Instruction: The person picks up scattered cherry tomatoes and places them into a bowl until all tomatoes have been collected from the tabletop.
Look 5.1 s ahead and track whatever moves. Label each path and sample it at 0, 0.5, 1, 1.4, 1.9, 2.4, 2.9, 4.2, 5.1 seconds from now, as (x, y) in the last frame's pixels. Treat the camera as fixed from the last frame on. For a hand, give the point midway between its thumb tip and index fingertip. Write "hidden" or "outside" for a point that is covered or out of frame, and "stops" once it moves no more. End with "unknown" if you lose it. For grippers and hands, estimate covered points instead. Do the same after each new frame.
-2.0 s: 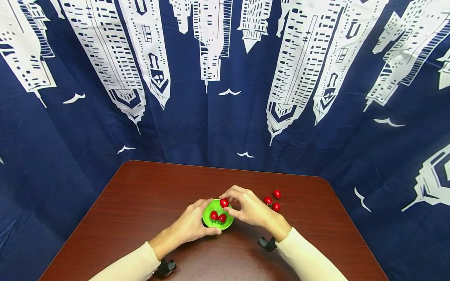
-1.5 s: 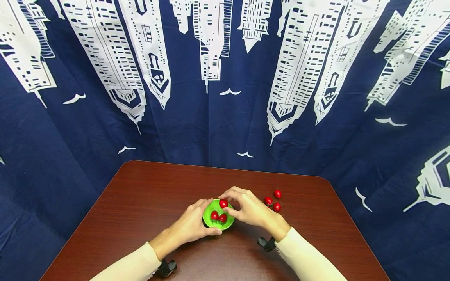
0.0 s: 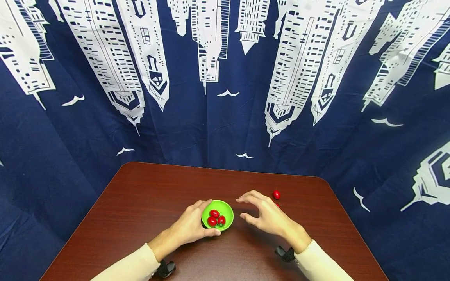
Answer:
red cherry tomato: hidden hidden (283, 226) (283, 226) (283, 226) (281, 231) (278, 233) (266, 226) (247, 215)
right hand: (244, 209) (257, 213) (272, 217) (278, 221) (281, 226) (282, 229) (281, 233) (267, 226) (249, 217)

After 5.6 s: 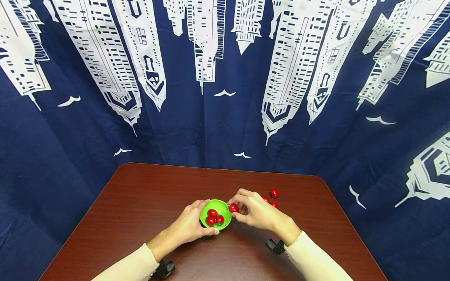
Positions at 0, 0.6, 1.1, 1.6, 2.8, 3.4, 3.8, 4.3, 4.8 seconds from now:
red cherry tomato: (233, 208) (224, 206) (223, 206) (221, 211) stops
right hand: (235, 210) (226, 207) (225, 208) (224, 208) (244, 209) (261, 212) (272, 216) (277, 223) (280, 225)

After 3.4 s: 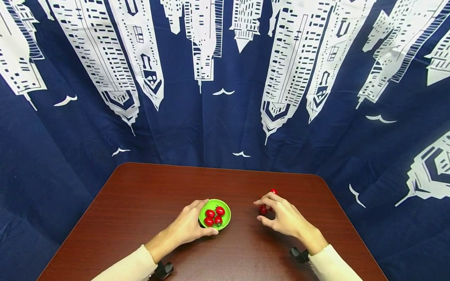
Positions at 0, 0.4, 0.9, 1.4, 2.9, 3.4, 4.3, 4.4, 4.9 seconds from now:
red cherry tomato: hidden (277, 223) (277, 223) (277, 225) (269, 221) (262, 217) (242, 206) (239, 205) (227, 200)
right hand: (260, 212) (272, 216) (276, 223) (279, 225) (272, 221) (265, 218) (245, 207) (242, 205) (230, 202)

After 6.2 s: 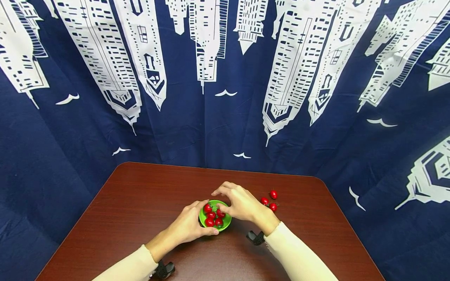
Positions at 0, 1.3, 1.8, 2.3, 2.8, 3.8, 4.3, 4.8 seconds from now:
right hand: (220, 200) (235, 202) (247, 202) (259, 202) (269, 205) (276, 209) (277, 213) (278, 213)

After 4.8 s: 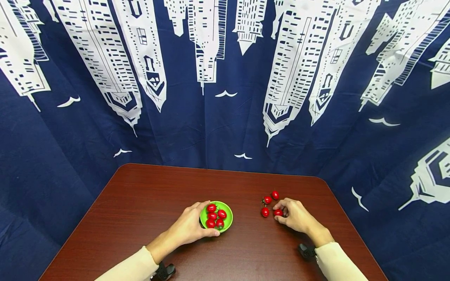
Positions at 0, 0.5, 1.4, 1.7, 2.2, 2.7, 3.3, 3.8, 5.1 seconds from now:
red cherry tomato: (278, 213) (279, 212) (274, 208) (271, 207) (267, 206) (260, 205) (248, 204) (237, 209) (222, 219)
right hand: (279, 214) (281, 213) (276, 210) (274, 209) (269, 207) (262, 207) (250, 207) (239, 211) (229, 217)

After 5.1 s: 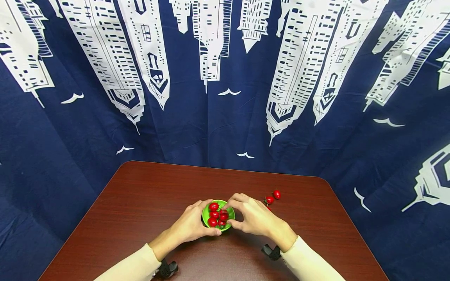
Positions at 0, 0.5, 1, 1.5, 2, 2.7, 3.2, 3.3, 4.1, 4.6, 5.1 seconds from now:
right hand: (231, 216) (233, 215) (241, 210) (252, 208) (261, 208) (266, 210) (267, 212) (267, 212) (269, 215) stops

